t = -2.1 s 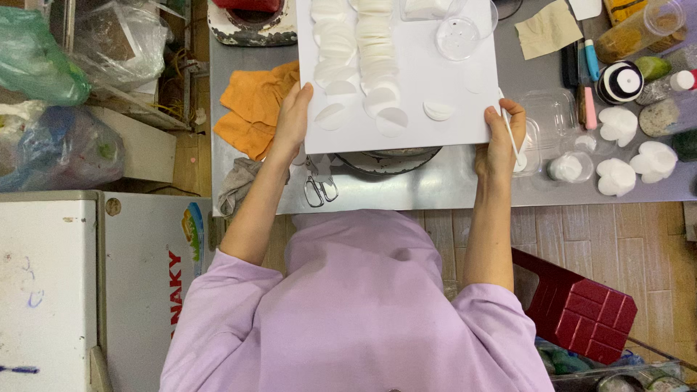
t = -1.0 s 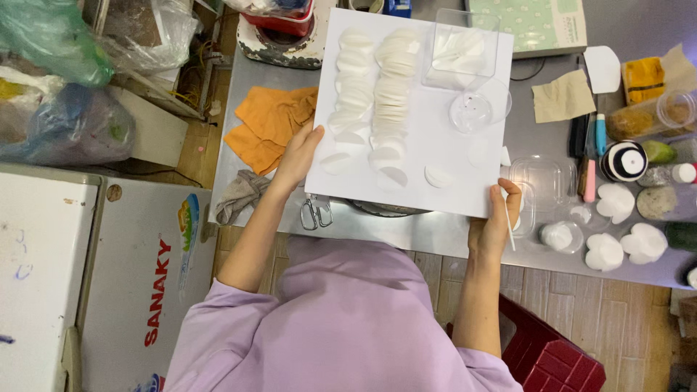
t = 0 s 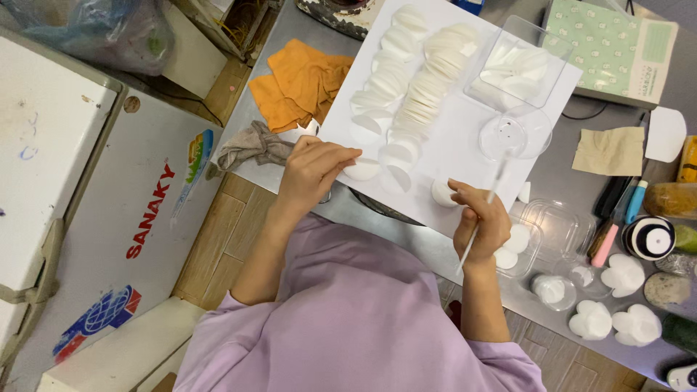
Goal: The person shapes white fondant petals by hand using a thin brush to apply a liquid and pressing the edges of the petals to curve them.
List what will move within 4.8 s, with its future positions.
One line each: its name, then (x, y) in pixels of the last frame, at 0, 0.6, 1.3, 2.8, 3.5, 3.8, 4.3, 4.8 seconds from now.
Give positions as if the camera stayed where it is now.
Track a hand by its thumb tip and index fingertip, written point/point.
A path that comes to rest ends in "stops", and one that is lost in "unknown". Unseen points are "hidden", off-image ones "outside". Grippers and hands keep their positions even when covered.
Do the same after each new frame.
thin white brush: (481, 215) (472, 213) (498, 219) (480, 218) (505, 241) (531, 247) (499, 263) (500, 246)
layered white fondant petals: (362, 169) (412, 192) (430, 189) (441, 232) (445, 232) (447, 224) (442, 231) (443, 219)
left hand: (352, 162)/(355, 152) (397, 179)/(400, 165) (407, 167)/(407, 155) (430, 235)/(443, 217) (444, 252)/(456, 226) (444, 243)/(447, 214) (434, 256)/(444, 222) (428, 225)/(444, 212)
right hand: (462, 196)/(464, 190) (439, 192)/(442, 191) (472, 193)/(469, 194) (490, 230)/(467, 230) (457, 232)/(473, 223) (467, 243)/(494, 235) (438, 242)/(453, 246) (437, 231)/(455, 232)

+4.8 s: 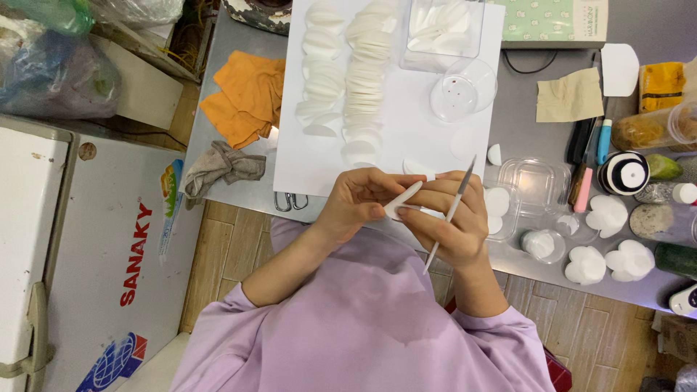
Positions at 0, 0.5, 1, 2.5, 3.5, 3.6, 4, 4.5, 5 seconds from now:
thin white brush: (451, 213) (527, 62) (538, 98) (429, 206) (439, 226) (438, 226) (442, 223) (442, 215) (441, 215)
layered white fondant petals: (402, 199) (358, 170) (361, 172) (367, 176) (400, 202) (401, 201) (409, 196) stops
white fondant petal: (417, 168) (417, 168) (417, 168) (412, 180) (402, 211) (402, 211) (411, 196) hidden hidden
left hand: (381, 209)/(398, 192) (331, 171)/(351, 168) (335, 172)/(354, 167) (339, 175)/(364, 168) (384, 214)/(393, 191) (384, 216)/(393, 191) (388, 199)/(399, 193) (391, 203)/(398, 189) (392, 195)/(394, 185)
right hand: (390, 212)/(404, 209) (493, 61)/(493, 70) (509, 86)/(498, 97) (410, 215)/(414, 183) (415, 207)/(413, 217) (414, 205)/(412, 215) (415, 198)/(416, 212) (416, 192)/(418, 203) (413, 190)/(419, 200)

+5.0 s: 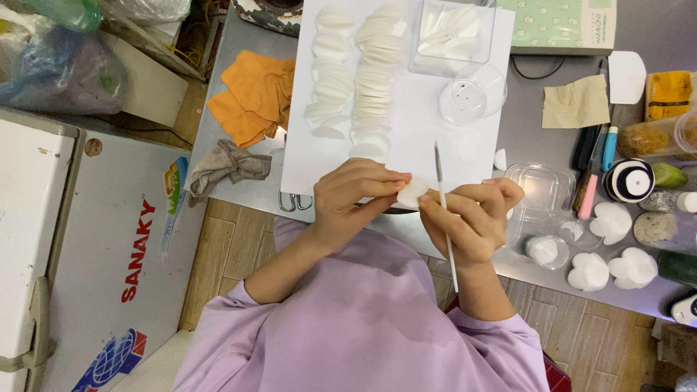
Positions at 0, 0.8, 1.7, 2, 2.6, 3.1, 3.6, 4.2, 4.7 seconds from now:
thin white brush: (445, 216) (456, 200) (486, 223) (484, 215) (448, 215) (473, 210) (433, 210) (430, 201) (429, 205)
layered white fondant petals: (412, 193) (414, 183) (388, 186) (387, 189) (416, 227) (428, 209) (377, 200) (374, 187) (376, 194)
left hand: (397, 195)/(399, 185) (399, 192)/(404, 177) (378, 176)/(386, 169) (378, 179)/(385, 172) (409, 215)/(420, 207) (319, 140)/(316, 127) (339, 171)/(334, 169) (357, 190)/(354, 194) (371, 195)/(367, 185)
right hand: (418, 190)/(424, 201) (419, 190)/(427, 173) (458, 214)/(454, 205) (449, 202)/(448, 192) (413, 226)/(417, 201) (438, 207)/(449, 199) (388, 202)/(397, 191) (386, 190)/(393, 179) (388, 195)/(399, 186)

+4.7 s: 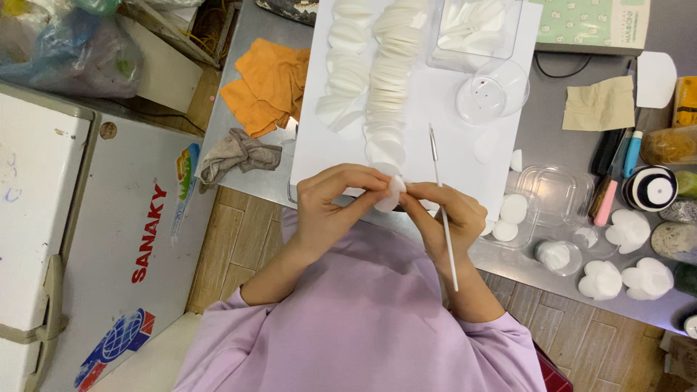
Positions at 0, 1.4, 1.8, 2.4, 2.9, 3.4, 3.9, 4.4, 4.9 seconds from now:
thin white brush: (443, 207) (453, 213) (468, 218) (469, 219) (463, 219) (578, 166) (546, 156) (529, 157) (540, 153)
layered white fondant petals: (390, 193) (408, 227) (419, 203) (418, 220) (415, 213) (557, 146) (542, 140) stops
left hand: (385, 194)/(382, 183) (396, 218)/(404, 204) (425, 222)/(429, 178) (411, 251)/(424, 201) (416, 236)/(423, 193) (371, 206)/(363, 158) (368, 194)/(365, 170) stops
right hand: (402, 194)/(414, 185) (420, 223)/(424, 213) (413, 218)/(440, 202) (426, 229)/(452, 217) (420, 233)/(448, 215) (548, 148)/(571, 156) (528, 150)/(543, 156) (503, 155)/(524, 153) (524, 146)/(538, 147)

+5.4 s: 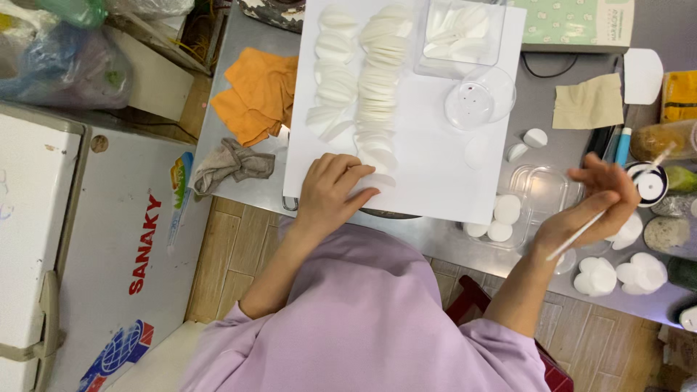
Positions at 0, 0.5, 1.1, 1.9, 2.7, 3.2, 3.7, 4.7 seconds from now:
thin white brush: (610, 203) (411, 187) (432, 197) (425, 200) (431, 206) (442, 211) (435, 201) (442, 245)
layered white fondant petals: (379, 180) (363, 178) (381, 187) (367, 194) (376, 186) (392, 212) (403, 216) (392, 221)
left hand: (375, 189)/(368, 169) (366, 181)/(360, 177) (324, 149)/(307, 145) (356, 194)/(363, 175) (367, 178)/(374, 153) (373, 202)/(389, 183) (382, 234)/(383, 213) (383, 237)/(385, 206)
right hand: (616, 197)/(614, 167) (376, 190)/(390, 161) (400, 186)/(406, 180) (386, 186)/(394, 176) (392, 197)/(395, 186) (414, 214)/(412, 187) (443, 208)/(420, 203) (380, 230)/(393, 233)

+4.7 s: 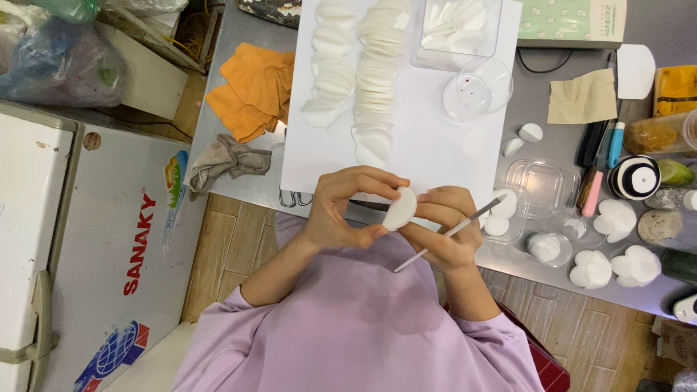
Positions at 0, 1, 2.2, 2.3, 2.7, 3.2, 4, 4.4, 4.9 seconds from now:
thin white brush: (449, 234) (514, 64) (522, 239) (574, 194) (535, 95) (523, 195) (501, 221) (442, 217) (450, 212)
layered white fondant petals: (400, 209) (363, 192) (389, 196) (390, 202) (393, 192) (393, 184) (391, 193) (419, 239) (410, 217)
left hand: (390, 226)/(393, 195) (337, 190)/(365, 182) (364, 192)/(392, 182) (370, 205)/(391, 177) (382, 213)/(395, 149) (384, 194)/(411, 140) (389, 200)/(425, 148) (411, 251)/(420, 221) (317, 124)/(310, 121)
right hand: (386, 219)/(401, 221) (483, 65)/(494, 76) (465, 227)/(460, 205) (533, 167)/(510, 162) (512, 86)/(515, 98) (505, 188)/(481, 173) (487, 225)/(458, 209) (434, 242)/(430, 228) (417, 217)/(426, 205)

